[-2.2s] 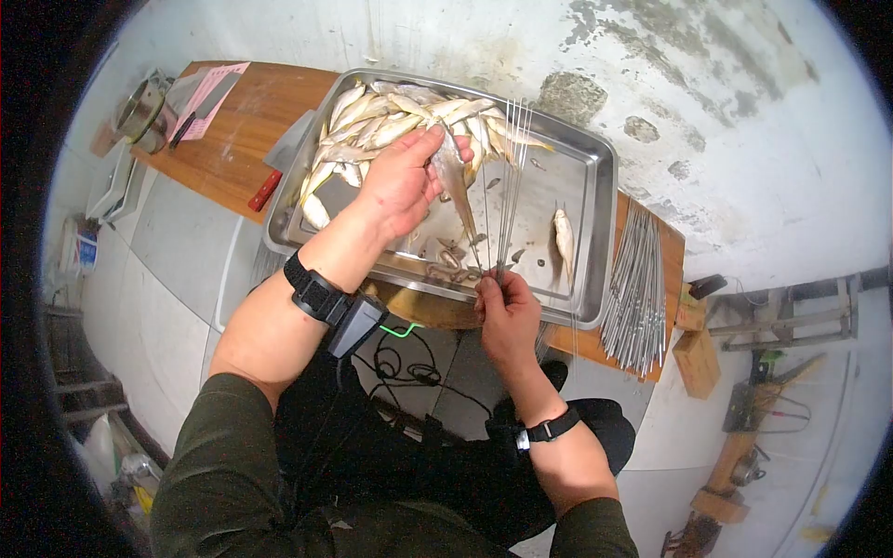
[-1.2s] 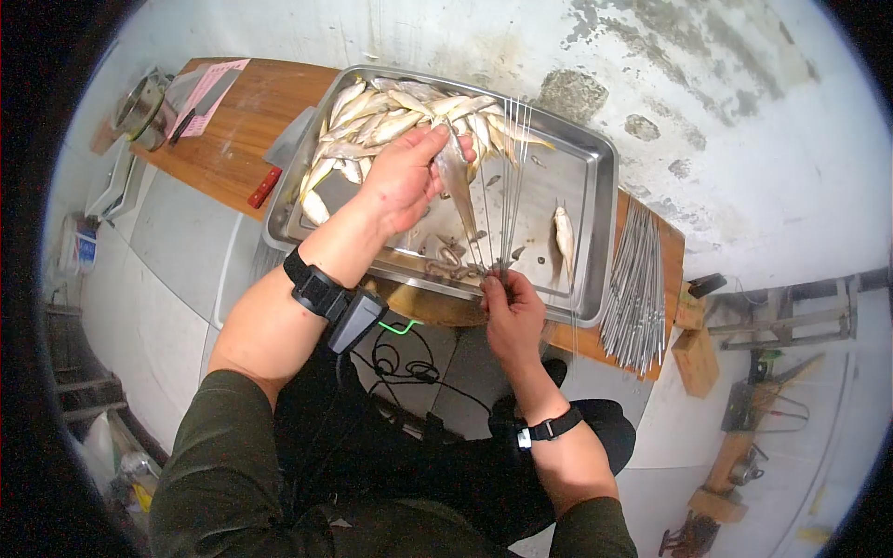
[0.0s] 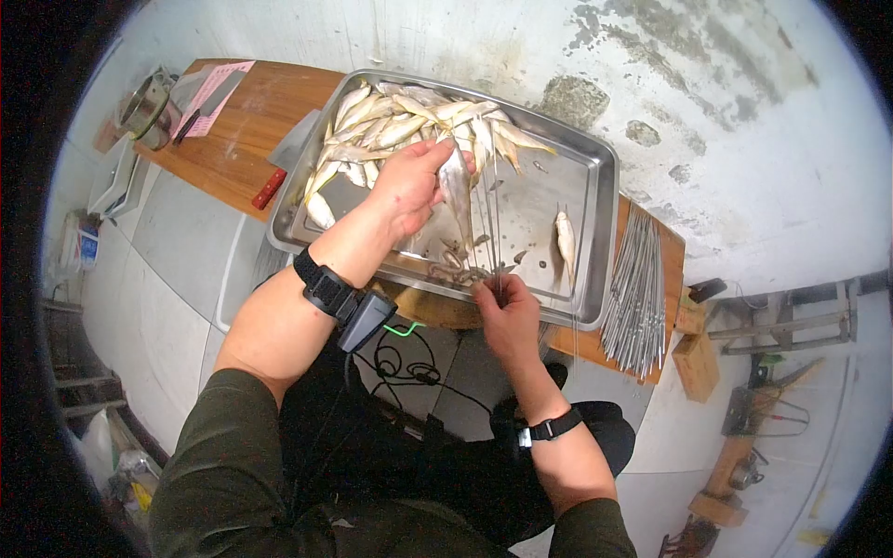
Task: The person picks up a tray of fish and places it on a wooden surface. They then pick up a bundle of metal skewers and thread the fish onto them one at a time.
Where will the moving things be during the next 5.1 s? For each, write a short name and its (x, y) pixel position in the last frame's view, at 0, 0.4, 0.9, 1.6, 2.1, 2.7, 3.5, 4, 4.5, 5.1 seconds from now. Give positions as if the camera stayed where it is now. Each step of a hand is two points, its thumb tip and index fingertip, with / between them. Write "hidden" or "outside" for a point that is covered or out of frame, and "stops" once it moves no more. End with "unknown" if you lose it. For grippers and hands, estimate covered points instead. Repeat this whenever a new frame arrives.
small silver-yellow fish: (456, 186) (457, 191) (470, 201) (568, 236) stops
handful of metal skewers: (494, 216) (494, 217) (521, 222) (698, 321) (656, 377) (617, 421) (593, 397) (613, 382) (656, 344) (646, 299)
left hand: (449, 140)/(465, 149) (448, 145)/(465, 153) (455, 157)/(464, 168) (342, 134)/(343, 141) (355, 166)/(348, 167) (387, 156)/(385, 160) (406, 142)/(398, 146) (412, 111)/(412, 103) (421, 117)/(427, 105) (399, 104)/(402, 103)
right hand: (483, 285)/(488, 287) (473, 291)/(481, 289) (503, 296)/(504, 295) (683, 355)/(677, 365) (691, 440)/(683, 449) (603, 440)/(591, 441) (583, 434)/(575, 437) (713, 453)/(703, 455) (672, 353)/(654, 366) (634, 335)/(620, 342)

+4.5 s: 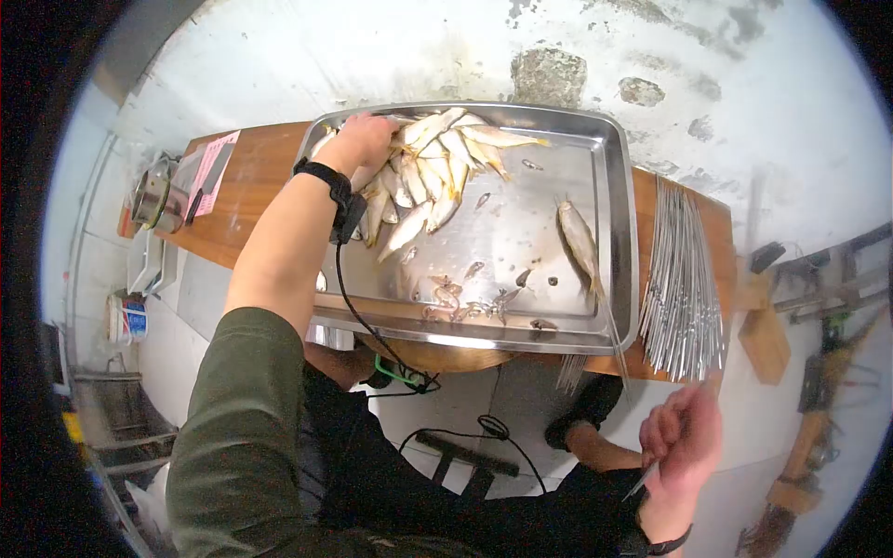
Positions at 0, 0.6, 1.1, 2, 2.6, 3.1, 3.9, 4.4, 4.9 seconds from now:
small silver-yellow fish: hidden hidden (367, 169) (400, 194) (374, 177) (372, 173) (383, 178) (385, 183) (383, 186)
handful of metal skewers: (691, 377) (674, 315) (544, 294) (488, 297) (476, 286) stops
left hand: (385, 148)/(391, 133) (356, 143)/(360, 140) (345, 182)/(366, 160) (408, 219)/(411, 197) (377, 188)/(382, 170) (377, 188)/(380, 171) (390, 193)/(392, 175) (393, 195)/(399, 179) (382, 190)/(394, 179)
right hand: (713, 386)/(688, 406) (661, 366)/(642, 379) (553, 370)/(538, 377) (492, 368)/(501, 368) (481, 355)/(482, 348) (483, 356)/(484, 352) (476, 357)/(475, 355) (475, 356)/(474, 354) (475, 351)/(476, 347)

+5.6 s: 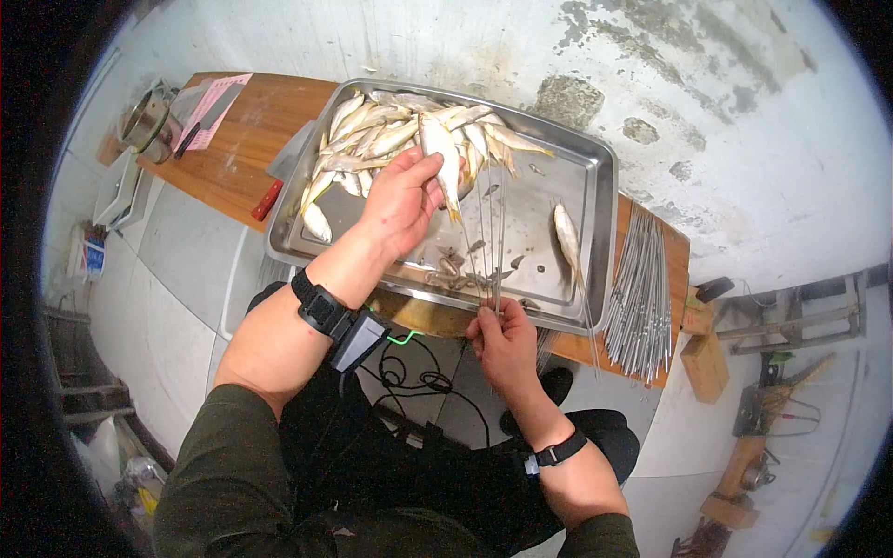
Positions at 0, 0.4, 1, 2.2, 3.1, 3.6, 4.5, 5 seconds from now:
small silver-yellow fish: (441, 156) (444, 161) (443, 164) (441, 171) (450, 185) (451, 190) (471, 199) (455, 176)
handful of metal skewers: (491, 257) (493, 254) (493, 253) (494, 248) (495, 247) (494, 246) (501, 237) (503, 235)
left hand: (438, 152)/(448, 148) (442, 158)/(454, 151) (434, 150)/(448, 149) (431, 142)/(450, 148) (437, 149)/(456, 157) (435, 147)/(452, 150) (464, 192)/(467, 199) (461, 184)/(465, 184)
right hand: (481, 309)/(479, 306) (484, 306)/(481, 306) (485, 304)/(482, 302) (486, 300)/(485, 298) (487, 299)/(485, 297) (485, 297)/(482, 295) (492, 288)/(489, 285) (500, 292)/(498, 283)

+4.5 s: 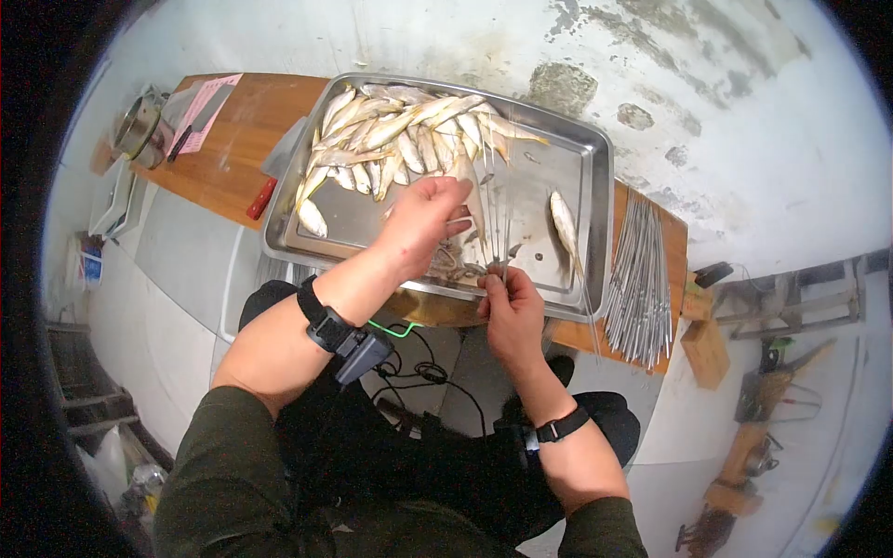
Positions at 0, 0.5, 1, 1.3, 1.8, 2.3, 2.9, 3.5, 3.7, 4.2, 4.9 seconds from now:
small silver-yellow fish: (466, 188) (450, 165) (428, 136) (434, 137) (433, 136) (420, 123) (419, 121) (418, 121) (420, 121) (429, 124) (427, 123)
handful of metal skewers: (498, 226) (500, 224) (493, 238) (491, 240) (496, 243) (494, 244) (494, 246) (494, 246) (494, 247) (498, 256) (496, 260)
left hand: (459, 182)/(463, 189) (456, 173)/(460, 173) (434, 148)/(443, 144) (442, 153)/(448, 146) (437, 149)/(447, 142) (421, 136)/(432, 122) (428, 141)/(437, 126) (430, 141)/(435, 124) (431, 141)/(436, 125) (440, 145)/(443, 130) (438, 144)/(444, 129)
right hand: (490, 278)/(487, 274) (498, 281)/(496, 272) (492, 300)/(492, 300) (486, 300)/(486, 298) (490, 298)/(493, 300) (497, 304)/(494, 297) (499, 305)/(495, 301) (499, 306)/(495, 302) (499, 307)/(494, 302) (496, 311)/(492, 307) (495, 316)/(492, 312)

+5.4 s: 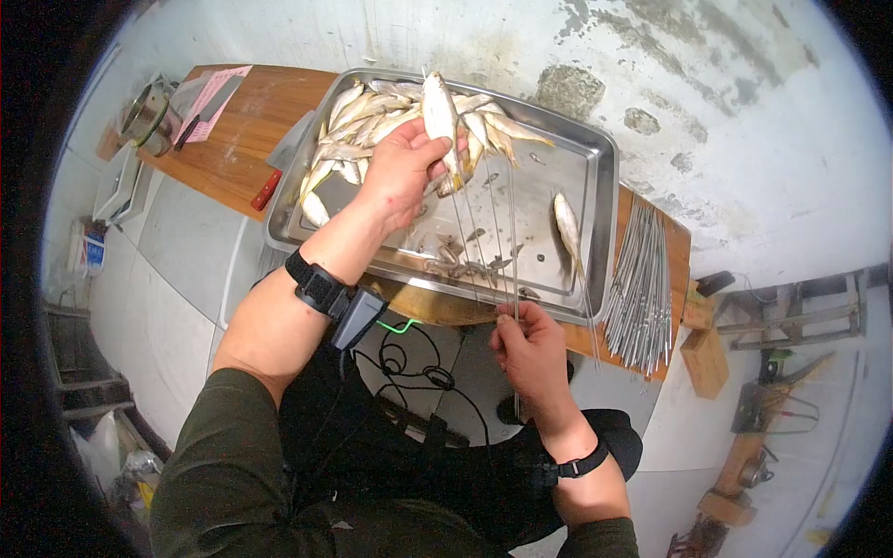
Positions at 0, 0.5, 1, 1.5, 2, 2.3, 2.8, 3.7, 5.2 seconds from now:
small silver-yellow fish: (440, 119) (448, 120) (439, 125) (441, 132) (437, 131) (443, 137) (436, 137) (444, 154) (446, 167)
handful of metal skewers: (504, 258) (507, 260) (499, 251) (493, 240) (489, 235) (492, 231) (494, 230) (497, 227) (502, 230)
left hand: (450, 139)/(455, 126) (457, 146)/(461, 131) (449, 143)/(458, 138) (451, 150)/(460, 146) (439, 135)/(450, 132) (443, 139)/(454, 137) (431, 124)/(451, 129) stops
right hand: (500, 316)/(495, 314) (503, 319)/(499, 316) (493, 311)/(492, 305) (484, 301)/(483, 298) (483, 297)/(480, 292) (485, 290)/(482, 288) stops

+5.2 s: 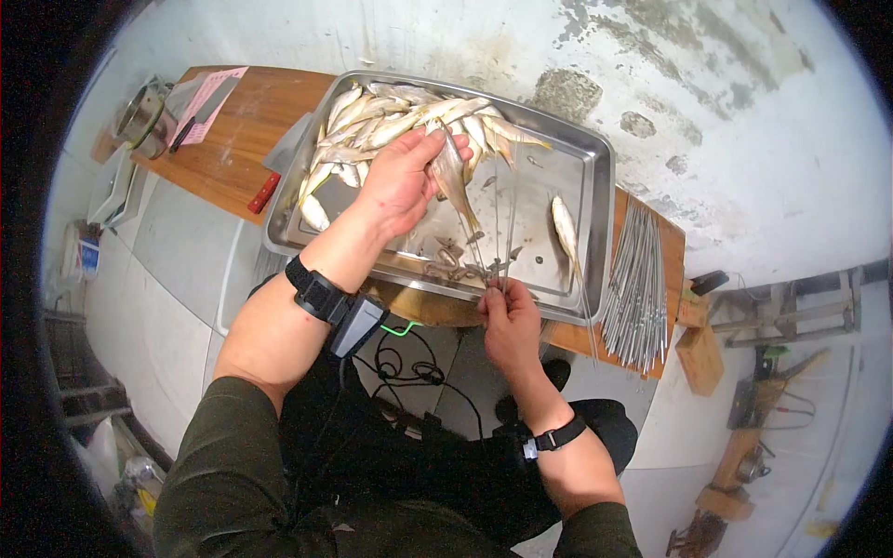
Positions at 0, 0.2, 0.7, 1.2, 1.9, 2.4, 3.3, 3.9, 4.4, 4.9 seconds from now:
small silver-yellow fish: (446, 170) (447, 170) (458, 186) (457, 187) (468, 196) (582, 227) stops
small silver-yellow fish: hidden hidden hidden hidden hidden hidden hidden hidden (368, 137) (429, 174)
handful of metal skewers: (502, 233) (500, 234) (500, 224) (499, 219) (516, 217) (604, 249) (583, 234) (576, 228) (568, 239) (512, 255)
left hand: (437, 132)/(456, 135) (437, 133)/(456, 136) (448, 147)/(464, 149) (449, 145)/(464, 148) (454, 161)/(464, 164) (331, 123)/(336, 129) (338, 160)/(340, 148) (335, 146)/(339, 142) (360, 144)/(360, 130) (423, 156)/(422, 142)
right hand: (490, 290)/(488, 286) (487, 291)/(484, 288) (483, 287)/(479, 284) (491, 283)/(494, 276) (513, 288)/(512, 283) (604, 296)/(602, 292) (594, 294)/(592, 291) (587, 293)/(584, 289) (563, 301)/(557, 299) (515, 318)/(508, 313)

